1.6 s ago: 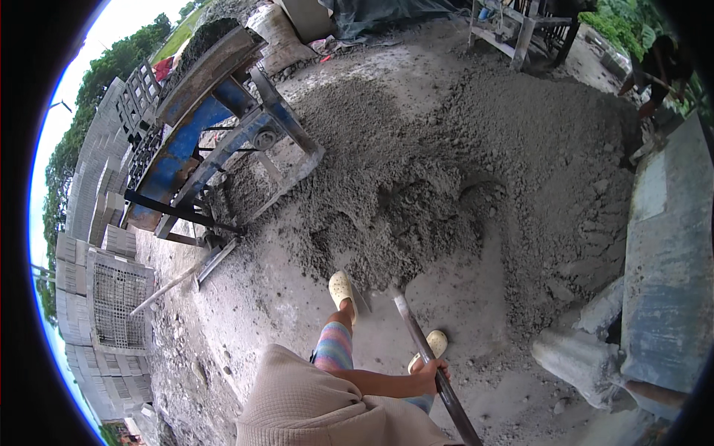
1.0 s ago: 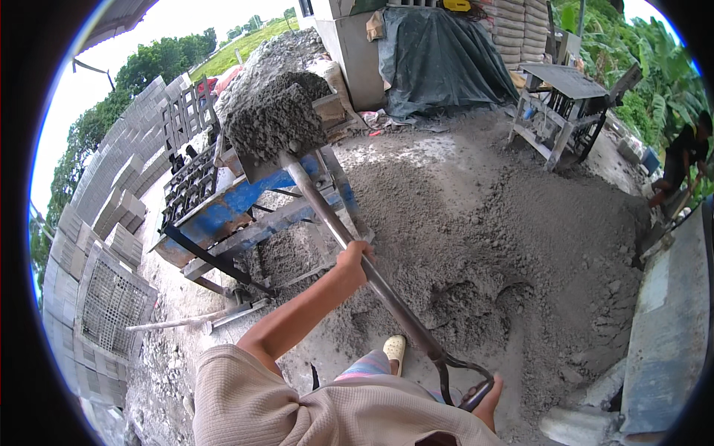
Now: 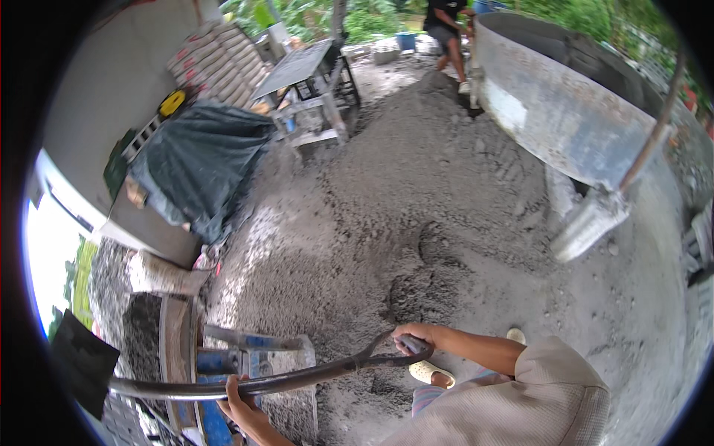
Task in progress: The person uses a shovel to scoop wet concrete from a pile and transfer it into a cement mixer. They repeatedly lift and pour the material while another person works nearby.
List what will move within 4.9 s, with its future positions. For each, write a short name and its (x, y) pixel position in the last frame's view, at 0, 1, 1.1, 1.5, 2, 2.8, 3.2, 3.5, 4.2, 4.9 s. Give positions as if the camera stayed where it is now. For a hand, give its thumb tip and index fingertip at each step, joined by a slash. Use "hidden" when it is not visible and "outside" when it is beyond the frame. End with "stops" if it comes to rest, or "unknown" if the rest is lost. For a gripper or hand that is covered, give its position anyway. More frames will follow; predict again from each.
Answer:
metal shovel with D-handle: (212, 391) (331, 307) (275, 274) (354, 302) stops
left hand: (229, 378)/(222, 378) (370, 324)/(374, 321) (384, 340)/(390, 338) (437, 360)/(443, 361) (617, 227)/(615, 233) (679, 79)/(666, 60) (671, 84)/(661, 75) (676, 77)/(663, 73) unknown
right hand: (393, 334)/(396, 342) (255, 318)/(248, 305) (234, 353)/(231, 336) (502, 373)/(497, 369) (593, 289)/(586, 288) (646, 283)/(644, 286) (672, 157)/(664, 153) (680, 96)/(667, 76) (677, 96)/(663, 78) (671, 88)/(662, 75)

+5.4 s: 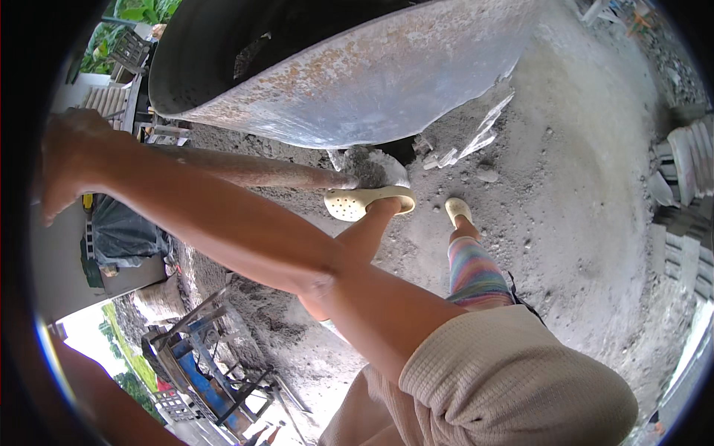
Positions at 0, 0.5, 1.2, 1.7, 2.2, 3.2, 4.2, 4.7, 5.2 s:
right hand: (58, 217)/(57, 171) (77, 221)/(69, 186) (116, 245)/(115, 213) unknown

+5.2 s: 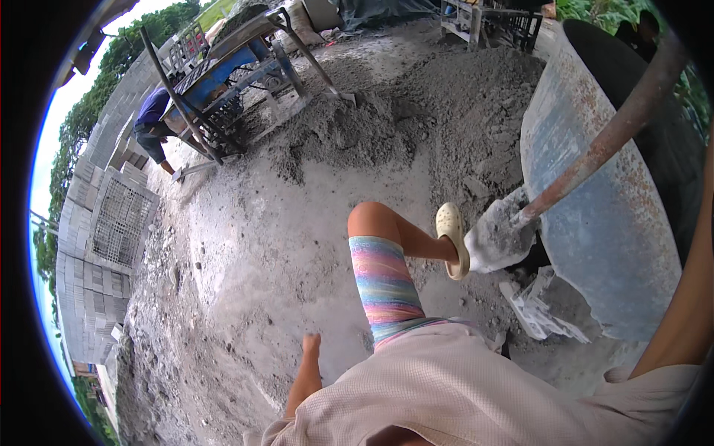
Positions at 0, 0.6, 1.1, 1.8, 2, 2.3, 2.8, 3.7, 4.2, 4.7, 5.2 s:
metal shovel with D-handle: (312, 60) (312, 60) (312, 60) (318, 53) (321, 59) (377, 85) (390, 218) (385, 69) (348, 122) (357, 27) (347, 124)
left hand: (316, 312)/(312, 316) (289, 143)/(292, 145) (338, 123)/(341, 129) (306, 95)/(312, 100) (322, 65)/(336, 68) (345, 70)/(356, 67) (390, 179)/(388, 181) (347, 58)/(351, 58) (335, 100)/(339, 101) (331, 23)/(335, 17) (331, 105)/(341, 101)
right hand: (320, 256)/(317, 216) (544, 143)/(554, 152) (396, 83)/(405, 83) (286, 28)/(295, 21) (291, 34)/(296, 27) (313, 40)/(315, 31) (407, 217)/(414, 223) (345, 1)/outside (301, 89)/(303, 83) outside (301, 110)/(300, 107)

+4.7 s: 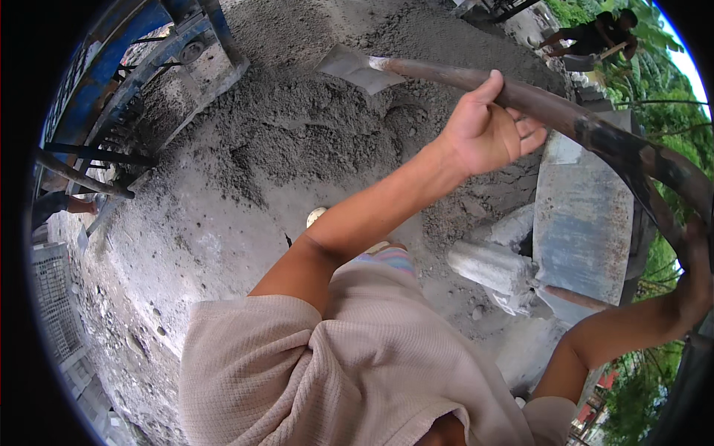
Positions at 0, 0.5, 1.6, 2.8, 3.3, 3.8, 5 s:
metal shovel with D-handle: (508, 91) (349, 166) (412, 167) (413, 148) (421, 159) (411, 162) (428, 157)
left hand: (494, 72)/(529, 91) (351, 163)/(377, 166) (444, 206)/(471, 205) (472, 174)/(488, 172) (476, 184)/(486, 180) (481, 190)/(479, 180) (464, 171)/(484, 183)
right hand: (697, 210)/(703, 179) (380, 258)/(377, 251) (489, 250)/(492, 228) (588, 345)/(589, 347) (609, 331)/(607, 333) (618, 327)/(618, 326) (525, 241)/(537, 219)

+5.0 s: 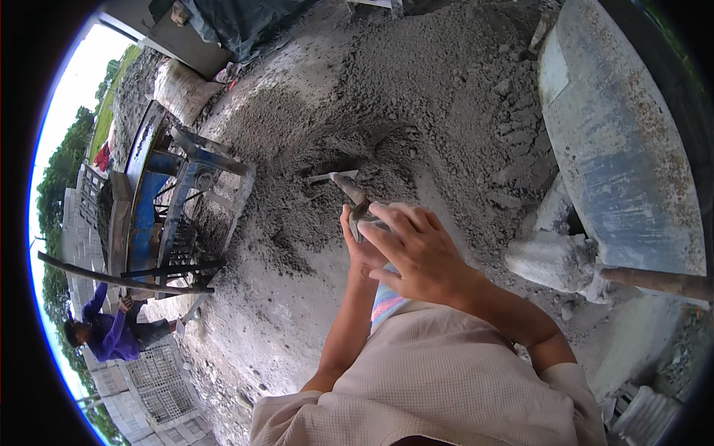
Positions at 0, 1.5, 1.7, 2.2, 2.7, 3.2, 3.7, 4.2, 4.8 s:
metal shovel with D-handle: (357, 198) (510, 350) (504, 326) (447, 233) (450, 268) (472, 292) (439, 205) (430, 240) (423, 247)
left hand: (341, 212)/(375, 208) (511, 336)/(509, 339) (505, 313)/(503, 316) (427, 202)/(426, 205) (426, 232)/(427, 236) (473, 286)/(472, 290) (436, 191)/(434, 194) (435, 234)/(433, 237) (400, 221)/(403, 221)
right hand: (376, 277)/(370, 244) (561, 438)/(561, 439) (564, 414)/(563, 417) (510, 307)/(513, 307) (496, 364)/(503, 362) (524, 382)/(523, 384) (504, 267)/(508, 268) (502, 334)/(504, 336) (489, 339)/(495, 338)

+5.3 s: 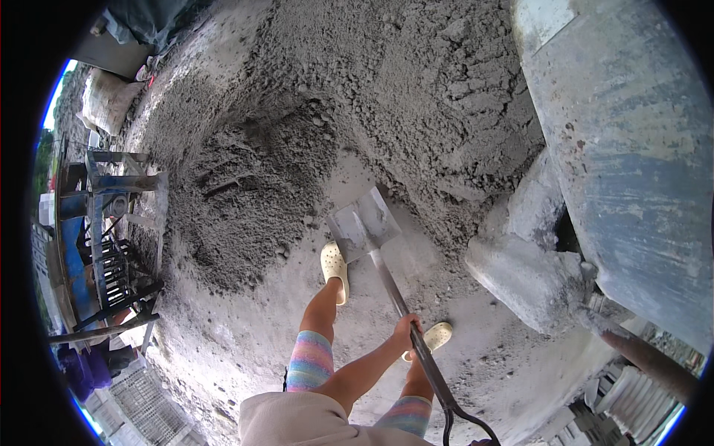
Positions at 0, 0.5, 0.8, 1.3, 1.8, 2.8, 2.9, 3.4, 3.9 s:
metal shovel with D-handle: (406, 318) (351, 180) (343, 209) (364, 275) (276, 282) (419, 311) (412, 295) (339, 151) (361, 213)
left hand: (416, 313)/(414, 318) (351, 163)/(349, 167) (345, 191)/(343, 195) (367, 261)/(366, 264) (258, 243)/(262, 249) (424, 291)/(423, 296) (420, 283)/(418, 288) (341, 141)/(340, 145) (369, 208)/(368, 212)
right hand: (476, 436)/(475, 440) (443, 278)/(448, 281) (407, 322)/(411, 324) (439, 402)/(443, 403) (389, 398)/(399, 397) (485, 409)/(487, 411) (478, 404)/(481, 407) (422, 245)/(429, 247) (464, 347)/(470, 347)

